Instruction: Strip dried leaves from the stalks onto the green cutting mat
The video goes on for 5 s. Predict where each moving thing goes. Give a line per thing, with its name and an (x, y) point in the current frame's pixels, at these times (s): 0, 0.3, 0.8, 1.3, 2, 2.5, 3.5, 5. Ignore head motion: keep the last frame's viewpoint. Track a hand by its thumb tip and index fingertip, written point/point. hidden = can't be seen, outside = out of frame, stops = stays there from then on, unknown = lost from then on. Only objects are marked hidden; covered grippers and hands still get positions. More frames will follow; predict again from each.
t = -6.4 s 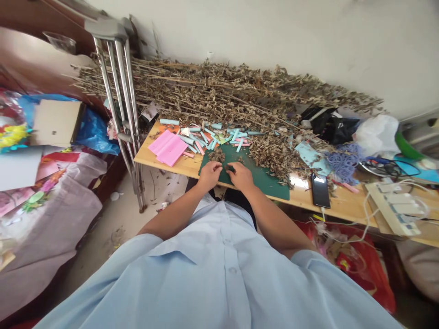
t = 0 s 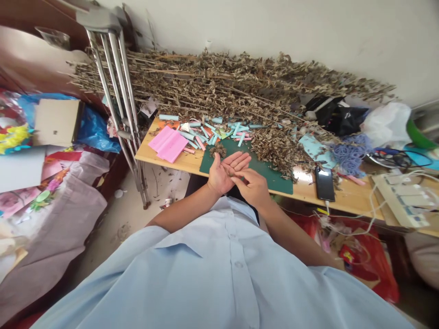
small roll of dried leaves: (230, 174) (234, 177) (236, 179) (251, 163) (253, 162) (252, 160) (242, 155) (242, 155)
left hand: (217, 152)/(241, 150) (218, 153)/(239, 150) (220, 154)/(240, 151) (214, 152)/(239, 149) (213, 149)/(242, 147) (209, 149)/(239, 150) (196, 156)/(220, 157) (233, 165)/(233, 163)
right hand: (234, 178)/(232, 175) (230, 177)/(228, 176) (232, 177)/(228, 176) (254, 165)/(253, 163) (253, 163)/(254, 161) (251, 160)/(253, 158) (244, 158)/(242, 154) (234, 164)/(233, 164)

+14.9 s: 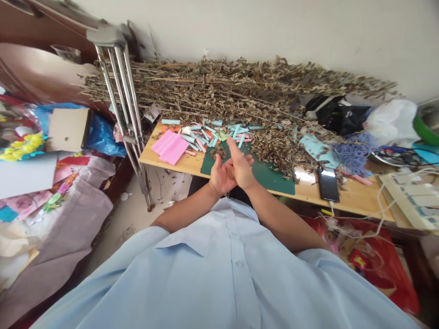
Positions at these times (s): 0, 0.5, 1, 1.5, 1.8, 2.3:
small roll of dried leaves: (230, 171) (227, 175) (237, 170) (246, 163) (246, 162) hidden
left hand: (220, 153)/(246, 154) (217, 153)/(241, 155) (211, 157)/(229, 161) (220, 158)/(223, 161) (221, 160)/(224, 162) (225, 163)/(226, 164)
right hand: (221, 161)/(225, 143) (231, 180)/(227, 173) (238, 172)/(237, 170) (247, 163)/(246, 161) (248, 163)/(247, 158) (231, 167)/(237, 167)

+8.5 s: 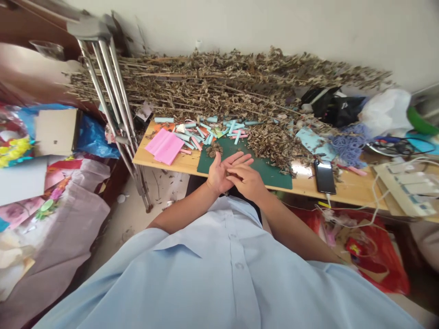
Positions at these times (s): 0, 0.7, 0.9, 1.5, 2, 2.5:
small roll of dried leaves: (227, 175) (240, 165) (240, 165) (226, 177) (235, 169) (234, 172)
left hand: (218, 150)/(243, 151) (214, 146)/(236, 147) (214, 144)/(238, 146) (218, 143)/(234, 147) (236, 171)/(238, 164) (235, 172)/(236, 172)
right hand: (229, 176)/(225, 172) (242, 165)/(241, 166) (242, 166)/(239, 166) (229, 179)/(227, 178) (240, 170)/(238, 168) (236, 172)/(236, 171)

